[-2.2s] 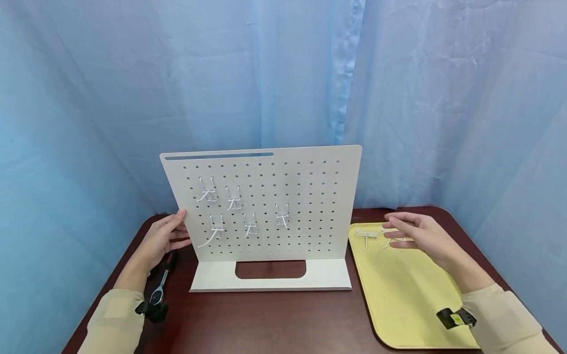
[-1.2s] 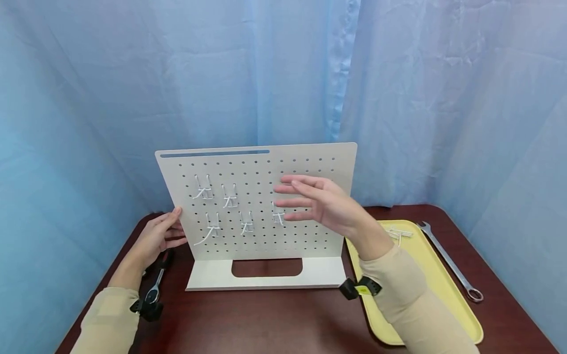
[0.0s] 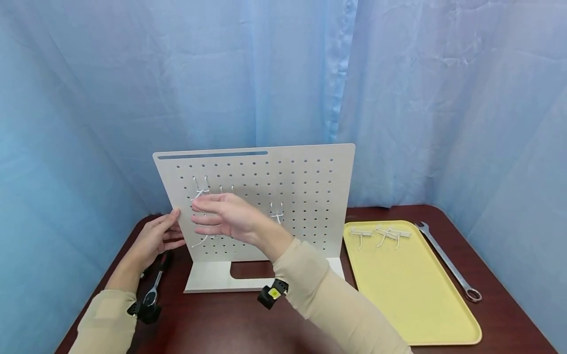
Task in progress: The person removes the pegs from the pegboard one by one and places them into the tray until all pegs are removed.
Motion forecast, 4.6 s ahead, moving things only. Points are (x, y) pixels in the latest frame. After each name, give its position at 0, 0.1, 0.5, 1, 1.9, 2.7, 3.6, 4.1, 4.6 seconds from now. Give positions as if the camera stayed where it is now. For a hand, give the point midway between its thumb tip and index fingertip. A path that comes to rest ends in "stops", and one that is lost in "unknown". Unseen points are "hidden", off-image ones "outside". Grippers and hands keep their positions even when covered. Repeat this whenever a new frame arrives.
white pegboard hook: (201, 191) (201, 191) (201, 191) (201, 189) (202, 189) (203, 189) (198, 190) (205, 192) (246, 196)
right hand: (201, 201) (199, 202) (192, 201) (190, 189) (190, 191) (191, 190) (189, 199) (201, 206) (242, 211)

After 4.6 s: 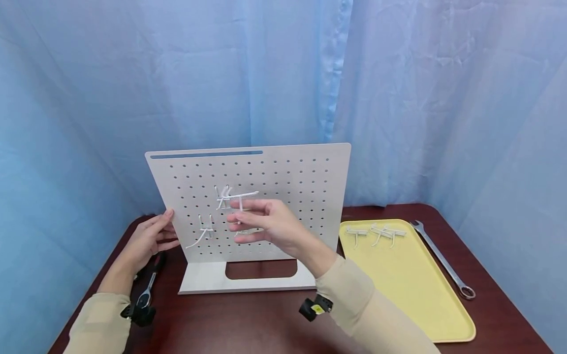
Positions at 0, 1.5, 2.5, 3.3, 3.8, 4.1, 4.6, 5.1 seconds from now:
white pegboard hook: (241, 197) (374, 237) (364, 248) stops
right hand: (238, 211) (371, 242) (364, 253) (364, 253) (365, 252) (365, 251) (367, 248) (351, 230)

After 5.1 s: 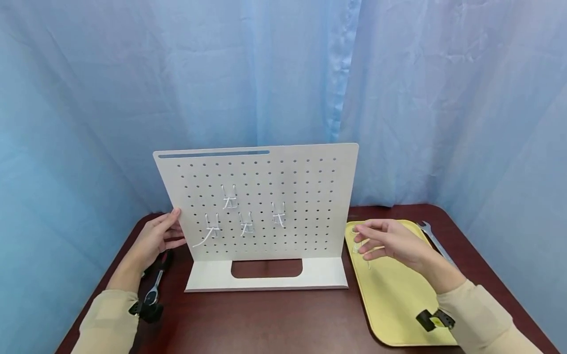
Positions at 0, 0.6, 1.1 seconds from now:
right hand: (358, 230) (292, 218) (254, 204)

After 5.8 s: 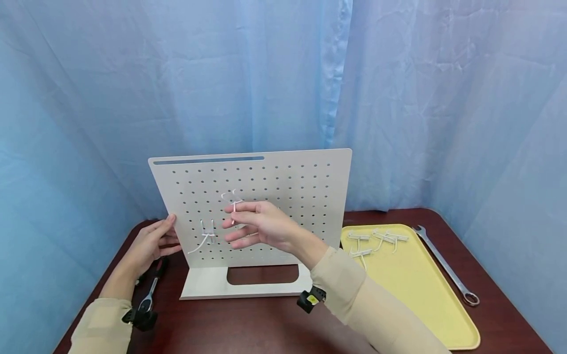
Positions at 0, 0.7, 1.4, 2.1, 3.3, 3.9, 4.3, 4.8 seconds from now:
white pegboard hook: (234, 202) (259, 196) (319, 208) (356, 213) (386, 234) (385, 241) (386, 245) (386, 247)
right hand: (233, 213) (258, 209) (317, 221) (354, 226) (385, 242) (384, 248) (385, 252) (386, 254)

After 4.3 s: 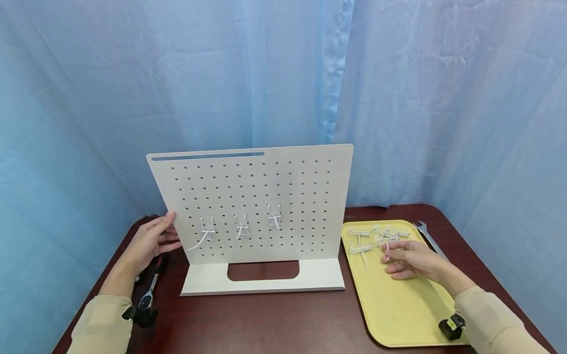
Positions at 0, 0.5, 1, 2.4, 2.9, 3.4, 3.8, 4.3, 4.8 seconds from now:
right hand: (386, 249) (387, 251) (389, 250) (338, 234) (294, 229) (281, 227) (279, 226) (277, 225) (275, 224)

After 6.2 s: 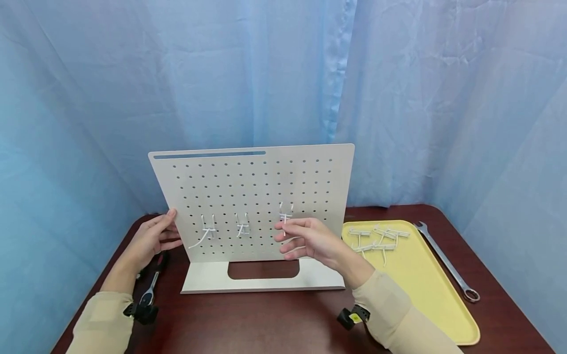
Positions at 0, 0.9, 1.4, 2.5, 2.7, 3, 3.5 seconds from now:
white pegboard hook: (286, 216) (351, 220) (384, 219) (405, 227) (407, 230) (409, 237) (407, 243)
right hand: (283, 227) (348, 236) (381, 234) (402, 240) (404, 242) (404, 247) (404, 254)

